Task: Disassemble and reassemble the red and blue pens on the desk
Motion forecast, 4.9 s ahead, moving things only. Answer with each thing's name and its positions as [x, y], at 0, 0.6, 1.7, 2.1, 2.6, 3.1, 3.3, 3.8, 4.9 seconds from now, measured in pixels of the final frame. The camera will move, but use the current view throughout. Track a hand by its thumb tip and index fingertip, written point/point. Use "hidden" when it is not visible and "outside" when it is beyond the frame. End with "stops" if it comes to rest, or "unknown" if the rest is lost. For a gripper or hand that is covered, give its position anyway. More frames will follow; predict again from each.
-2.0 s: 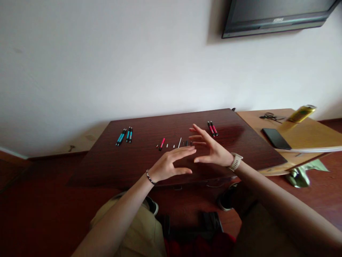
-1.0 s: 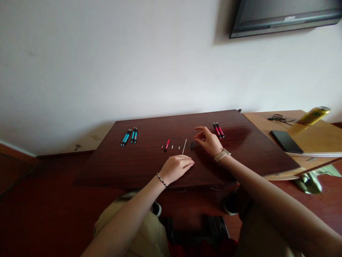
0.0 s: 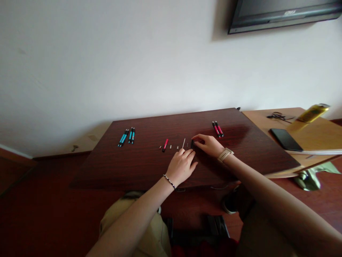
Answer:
left hand: [197, 163]/[197, 154] [191, 153]/[189, 154] [182, 146]/[182, 146] [182, 147]/[182, 147] [185, 149]/[185, 149] [183, 147]/[184, 147] [183, 148]/[183, 148] [186, 146]/[186, 150] [189, 150]/[188, 149]
right hand: [195, 143]/[192, 140] [195, 142]/[196, 142] [195, 144]/[195, 142] [193, 146]/[193, 139] [195, 143]/[191, 140] [193, 145]/[193, 144] [193, 144]/[194, 149] [193, 143]/[199, 154] [195, 143]/[202, 153]

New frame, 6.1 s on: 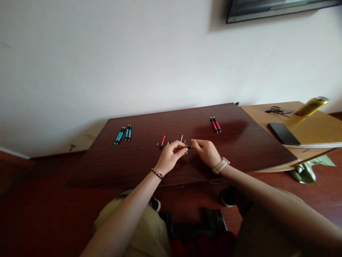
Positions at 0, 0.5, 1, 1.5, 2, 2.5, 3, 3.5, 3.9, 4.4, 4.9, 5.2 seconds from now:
black pen grip section: [189, 147] [182, 141] [185, 144] [188, 138] [190, 136] [188, 136] [187, 137] [188, 138] [191, 136] [195, 139] [197, 135] [198, 136]
left hand: [188, 149]/[187, 149] [179, 139]/[179, 150] [183, 143]/[182, 149] [185, 150]/[186, 149] [191, 155]/[191, 146] [192, 155]/[191, 147] [193, 157]/[191, 147] [193, 158]/[191, 147] [195, 160]/[195, 143] [196, 161]/[199, 143] [187, 160]/[185, 149] [184, 163]/[185, 155]
right hand: [191, 141]/[199, 151] [194, 139]/[191, 142] [189, 145]/[190, 145] [193, 137]/[193, 137] [193, 132]/[194, 132] [189, 132]/[191, 131] [188, 133]/[190, 132] [189, 135]/[190, 133] [194, 134]/[195, 132] [196, 139]/[193, 137] [201, 133]/[202, 134] [201, 134]/[204, 134]

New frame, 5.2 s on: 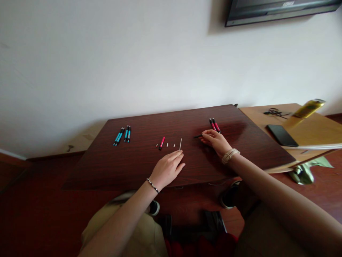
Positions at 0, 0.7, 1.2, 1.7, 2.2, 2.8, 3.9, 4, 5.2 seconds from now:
black pen grip section: [198, 136] [194, 139] [193, 138] [193, 139] [193, 138] [193, 138] [189, 138] [189, 139] [185, 149]
white ink refill: [181, 144] [181, 147] [182, 149] [182, 150] [182, 151] [183, 151] [182, 151] [182, 152] [182, 154]
left hand: [184, 164]/[185, 155] [180, 169]/[183, 161] [181, 172]/[183, 163] [180, 171]/[183, 165] stops
right hand: [201, 134]/[204, 134] [197, 136]/[199, 135] [196, 136]/[197, 135] [196, 137]/[197, 135] [196, 136]/[197, 135] [196, 136]/[196, 135] [194, 135]/[192, 135] [193, 135]/[192, 136] [187, 145]/[186, 146]

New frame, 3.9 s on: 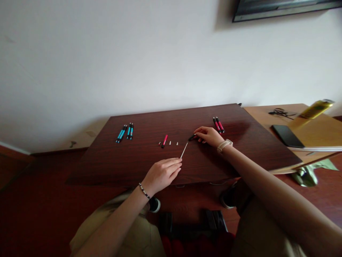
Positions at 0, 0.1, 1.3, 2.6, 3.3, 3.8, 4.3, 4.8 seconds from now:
black pen grip section: [191, 137] [191, 137] [188, 148] [194, 137] stops
white ink refill: [184, 150] [185, 150] [184, 153] [194, 143] stops
left hand: [180, 169]/[185, 166] [180, 170]/[185, 165] [180, 169]/[184, 165] [201, 158]/[201, 152] [195, 174]/[199, 162] [194, 174]/[200, 162] [169, 147]/[174, 143] [174, 140]/[177, 142]
right hand: [196, 134]/[195, 134] [196, 134]/[195, 134] [190, 144]/[188, 145] [197, 145]/[194, 145] [196, 155]/[196, 157] [195, 156]/[194, 158] [193, 157]/[192, 158] [192, 156]/[191, 157]

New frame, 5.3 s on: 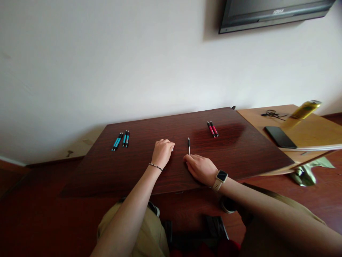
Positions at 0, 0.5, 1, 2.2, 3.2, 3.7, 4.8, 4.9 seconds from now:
red pen barrel: [159, 147] [159, 147] [159, 147] hidden [160, 147] [164, 152] [168, 155] [167, 155]
left hand: [173, 146]/[175, 149] [172, 148]/[175, 151] [172, 152]/[176, 151] [174, 150]/[176, 151] [162, 154]/[160, 152] [160, 157]/[161, 157] [163, 158]/[166, 158] [163, 158]/[166, 158]

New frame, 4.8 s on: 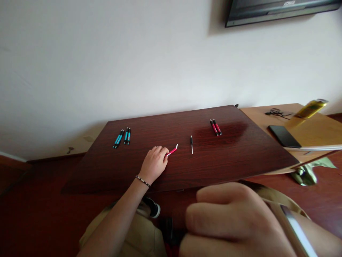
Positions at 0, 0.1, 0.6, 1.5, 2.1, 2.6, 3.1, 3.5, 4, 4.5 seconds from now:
red pen barrel: [172, 152] [171, 152] [179, 149] [167, 151] [174, 147] [178, 149] [179, 144] [175, 135] [178, 138] [182, 141]
left hand: [166, 156]/[169, 156] [166, 156]/[169, 156] [175, 152]/[176, 151] [162, 154]/[165, 153] [169, 149]/[171, 149] [173, 150]/[175, 150] [173, 147]/[176, 148] [175, 141]/[177, 139] [178, 144]/[179, 143] [180, 147]/[181, 145]

